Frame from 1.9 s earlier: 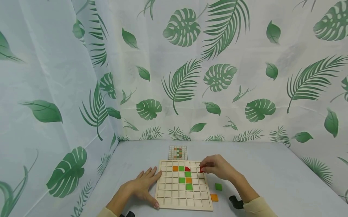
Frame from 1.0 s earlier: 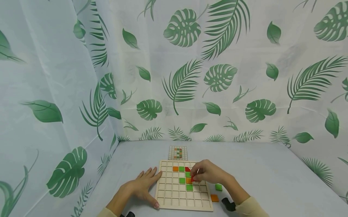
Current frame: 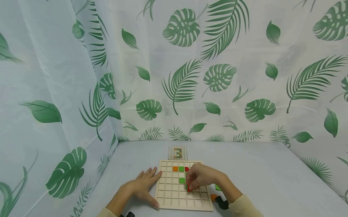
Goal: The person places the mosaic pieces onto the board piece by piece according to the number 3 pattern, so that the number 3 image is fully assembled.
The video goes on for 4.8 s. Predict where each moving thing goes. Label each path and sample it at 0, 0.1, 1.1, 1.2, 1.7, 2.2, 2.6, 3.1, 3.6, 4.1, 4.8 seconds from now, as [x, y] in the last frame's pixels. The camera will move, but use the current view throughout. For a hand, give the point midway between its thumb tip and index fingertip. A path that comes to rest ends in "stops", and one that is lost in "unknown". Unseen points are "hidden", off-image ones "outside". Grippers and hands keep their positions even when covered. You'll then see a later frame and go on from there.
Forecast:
right hand: [195, 187] [195, 188] [195, 193] [194, 193] [194, 193] [195, 193] [195, 193] [194, 190] [195, 181] [202, 178] [212, 179]

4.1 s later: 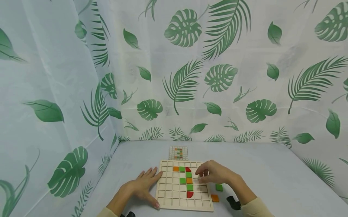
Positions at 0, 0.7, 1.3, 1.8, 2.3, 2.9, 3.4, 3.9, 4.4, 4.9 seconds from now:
green square tile: [219, 187] [219, 187] [219, 187] [218, 187] [217, 187] [212, 183] [202, 174] [189, 173] [183, 176] [182, 180]
right hand: [203, 178] [213, 179] [221, 187] [223, 187] [223, 187] [217, 182] [205, 173] [194, 171] [188, 174] [187, 177]

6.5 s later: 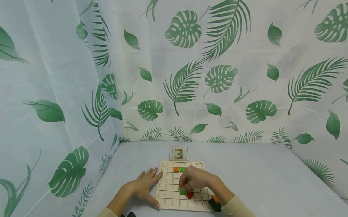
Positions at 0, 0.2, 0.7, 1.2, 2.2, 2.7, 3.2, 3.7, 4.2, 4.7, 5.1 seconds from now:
right hand: [187, 189] [187, 189] [187, 192] [188, 194] [187, 191] [194, 183] [204, 181] [211, 184] [216, 190] [220, 195] [220, 195]

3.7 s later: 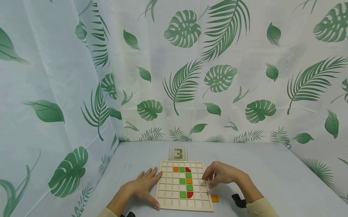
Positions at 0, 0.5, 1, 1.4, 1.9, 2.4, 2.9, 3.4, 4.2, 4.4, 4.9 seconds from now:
orange square tile: [215, 198] [215, 198] [215, 198] [213, 196] [213, 193] [211, 188] [209, 183] [199, 173] [181, 170] [180, 172] [178, 177]
right hand: [211, 183] [215, 190] [219, 195] [220, 194] [219, 192] [216, 188] [214, 182] [202, 172] [185, 170] [184, 171] [182, 175]

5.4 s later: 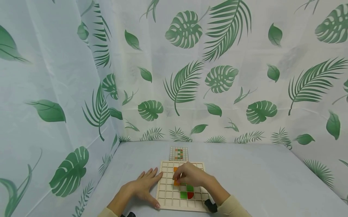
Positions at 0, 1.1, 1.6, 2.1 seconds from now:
orange square tile: [177, 183] [176, 191] [176, 194] [176, 195]
right hand: [180, 181] [180, 189] [180, 193] [181, 194]

